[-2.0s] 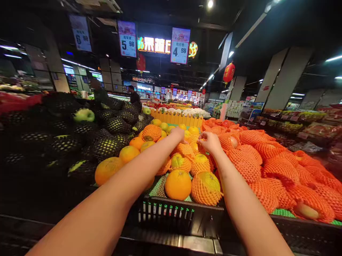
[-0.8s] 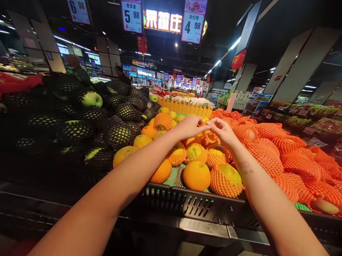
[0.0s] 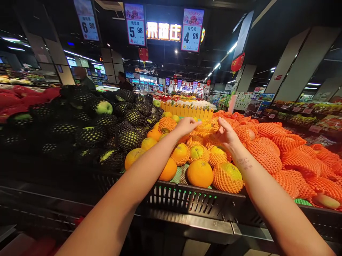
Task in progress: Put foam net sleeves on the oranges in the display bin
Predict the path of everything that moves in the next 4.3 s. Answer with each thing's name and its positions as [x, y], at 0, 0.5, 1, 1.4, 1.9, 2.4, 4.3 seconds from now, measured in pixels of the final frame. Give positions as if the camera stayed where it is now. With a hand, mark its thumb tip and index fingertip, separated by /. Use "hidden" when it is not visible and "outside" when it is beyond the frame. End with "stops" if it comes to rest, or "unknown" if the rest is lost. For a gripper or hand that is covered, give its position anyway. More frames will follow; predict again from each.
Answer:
orange foam net sleeve: [207, 127] [217, 129] [219, 128] [218, 125] [223, 126] [228, 126] [211, 130]
yellow-green orange: hidden [183, 135] [190, 116] [183, 136] [192, 121] [206, 131] [207, 135]
left hand: [201, 122]/[194, 130] [188, 131]/[182, 130] [193, 112]/[192, 111] [183, 146]/[184, 134] [198, 127]/[190, 117] [212, 129]/[205, 133] [202, 128]/[200, 130]

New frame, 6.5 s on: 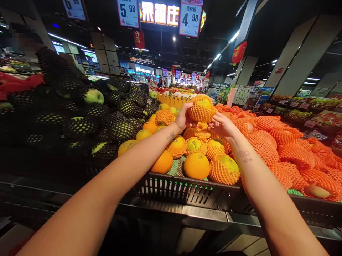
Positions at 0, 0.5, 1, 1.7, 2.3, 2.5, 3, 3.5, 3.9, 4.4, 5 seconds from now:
orange foam net sleeve: [202, 110] [207, 116] [209, 116] [208, 119] [203, 109] [205, 120] [210, 119] [207, 120] [210, 117] [208, 119] [202, 115]
yellow-green orange: [202, 109] [205, 116] [208, 117] [208, 119] [201, 109] [204, 120] [210, 119] [207, 120] [210, 117] [208, 119] [202, 115]
left hand: [196, 102]/[200, 107] [204, 112]/[203, 109] [201, 108]/[196, 107] [204, 118]/[203, 108] [206, 120]/[202, 100] [208, 124]/[206, 103] [205, 108]/[203, 103] [197, 110]/[195, 109] [197, 116]/[199, 112] [197, 116]/[198, 114] [210, 120]/[201, 110]
right hand: [211, 114]/[212, 113] [208, 113]/[205, 110] [207, 116]/[205, 113] [214, 107]/[203, 111] [222, 103]/[204, 112] [210, 112]/[204, 113] [216, 109]/[207, 110] [214, 111]/[205, 113] [223, 106]/[206, 112] [217, 108]/[206, 109] [212, 109]/[213, 111]

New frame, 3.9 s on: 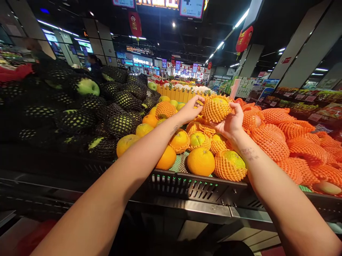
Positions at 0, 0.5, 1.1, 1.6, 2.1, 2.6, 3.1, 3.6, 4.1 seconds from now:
orange foam net sleeve: [216, 110] [215, 112] [210, 107] [211, 103] [209, 106] [189, 93] [187, 119] [184, 123] [182, 123]
yellow-green orange: [216, 110] [215, 111] [210, 107] [211, 103] [209, 106] [189, 93] [187, 119] [184, 123] [182, 123]
left hand: [201, 109]/[204, 104] [201, 108]/[203, 106] [216, 112]/[206, 102] [215, 100]/[208, 102] [211, 98]/[207, 108] [197, 95]/[182, 90] [195, 119]/[182, 101] [193, 118]/[182, 110] [185, 103]/[176, 106]
right hand: [232, 97]/[211, 104] [224, 99]/[211, 100] [220, 100]/[220, 103] [222, 100]/[219, 105] [215, 109]/[214, 112] [201, 129]/[203, 123] [206, 114]/[211, 119] [204, 116]/[209, 120] [204, 116]/[209, 120]

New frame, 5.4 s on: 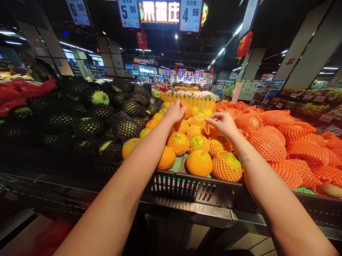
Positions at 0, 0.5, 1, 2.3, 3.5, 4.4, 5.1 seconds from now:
orange foam net sleeve: [211, 129] [210, 127] [210, 124] [220, 113] [214, 117] [209, 113] [211, 109]
yellow-green orange: hidden hidden hidden [201, 117] [201, 115] [198, 109] [196, 107]
left hand: [184, 108]/[181, 106] [178, 130]/[176, 121] [178, 134]/[172, 127] [197, 128]/[205, 110] [212, 116]/[203, 112] [202, 105]/[197, 102] [199, 102]/[196, 100]
right hand: [205, 118]/[209, 122] [215, 126]/[211, 117] [215, 120]/[226, 120] [219, 113]/[215, 112] [205, 118]/[203, 112] [212, 109]/[212, 109] [217, 106]/[217, 107]

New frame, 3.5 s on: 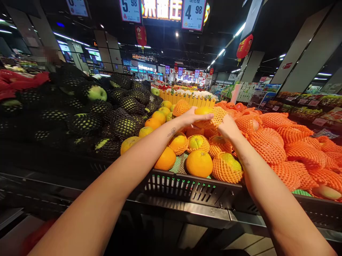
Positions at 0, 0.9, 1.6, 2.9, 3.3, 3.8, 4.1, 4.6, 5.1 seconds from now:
orange foam net sleeve: [215, 117] [211, 113] [213, 109] [209, 119] [212, 112] [211, 114] [209, 115] [203, 121] [213, 111]
yellow-green orange: [203, 114] [199, 108] [198, 106] [205, 118] [211, 112] [211, 113] [209, 114] [203, 121] [214, 111]
left hand: [215, 117]/[205, 112] [204, 105]/[199, 102] [201, 102]/[197, 100] [204, 109]/[205, 111] [205, 104]/[203, 103] [208, 109]/[201, 110] [207, 102]/[200, 106] [209, 100]/[199, 104] [208, 103]/[200, 110]
right hand: [206, 119]/[205, 112] [214, 109]/[214, 110] [220, 106]/[220, 108] [209, 120]/[203, 112] [204, 122]/[214, 104] [205, 127]/[213, 103] [203, 128]/[212, 105] [201, 134]/[204, 108] [208, 118]/[208, 107]

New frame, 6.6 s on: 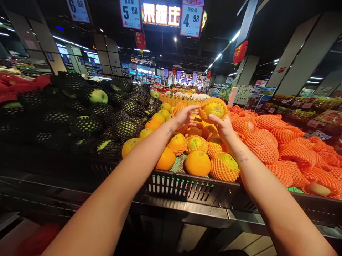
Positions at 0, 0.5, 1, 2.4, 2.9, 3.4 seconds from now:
orange foam net sleeve: [213, 112] [204, 115] [207, 119] [174, 106] [169, 117] [165, 127]
yellow-green orange: [214, 111] [203, 115] [206, 119] [174, 106] [169, 117] [165, 127]
left hand: [204, 106]/[203, 111] [207, 125]/[204, 106] [206, 128]/[207, 110] [184, 103]/[163, 95] unknown
right hand: [208, 115]/[209, 106] [215, 110]/[211, 105] [218, 107]/[215, 109] [211, 111]/[212, 115] [208, 113]/[212, 116] [208, 113]/[212, 115]

